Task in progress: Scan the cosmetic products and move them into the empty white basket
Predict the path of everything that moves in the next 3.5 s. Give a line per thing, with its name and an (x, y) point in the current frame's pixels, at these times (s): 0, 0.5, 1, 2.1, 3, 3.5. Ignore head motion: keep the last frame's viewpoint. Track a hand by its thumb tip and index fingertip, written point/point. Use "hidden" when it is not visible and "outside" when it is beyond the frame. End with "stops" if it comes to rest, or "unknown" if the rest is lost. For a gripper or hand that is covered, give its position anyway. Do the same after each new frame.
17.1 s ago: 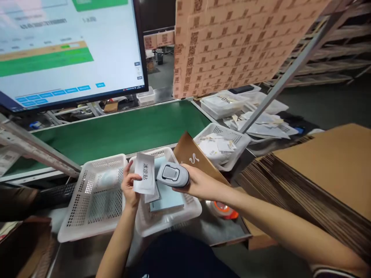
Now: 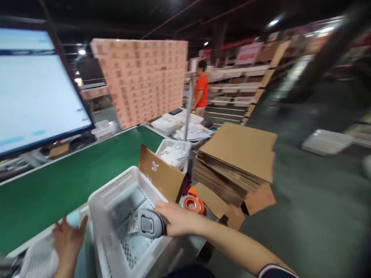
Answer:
gray handheld barcode scanner: (150, 224) (161, 217) (155, 199) (136, 218) hidden hidden
large white perforated basket: (130, 224) (135, 207) (133, 216) stops
small white perforated basket: (49, 255) (54, 266) (60, 277) stops
pale blue cosmetic box: (78, 236) (99, 216) (118, 199) (131, 193) stops
pale blue cosmetic box: hidden hidden (75, 269) (60, 239) (147, 221) (147, 221)
white printed sachet: hidden hidden hidden outside outside (71, 244)
right hand: (166, 231)/(157, 222) (171, 226)/(170, 216) (155, 210)/(160, 201) (146, 222)/(141, 221) unknown

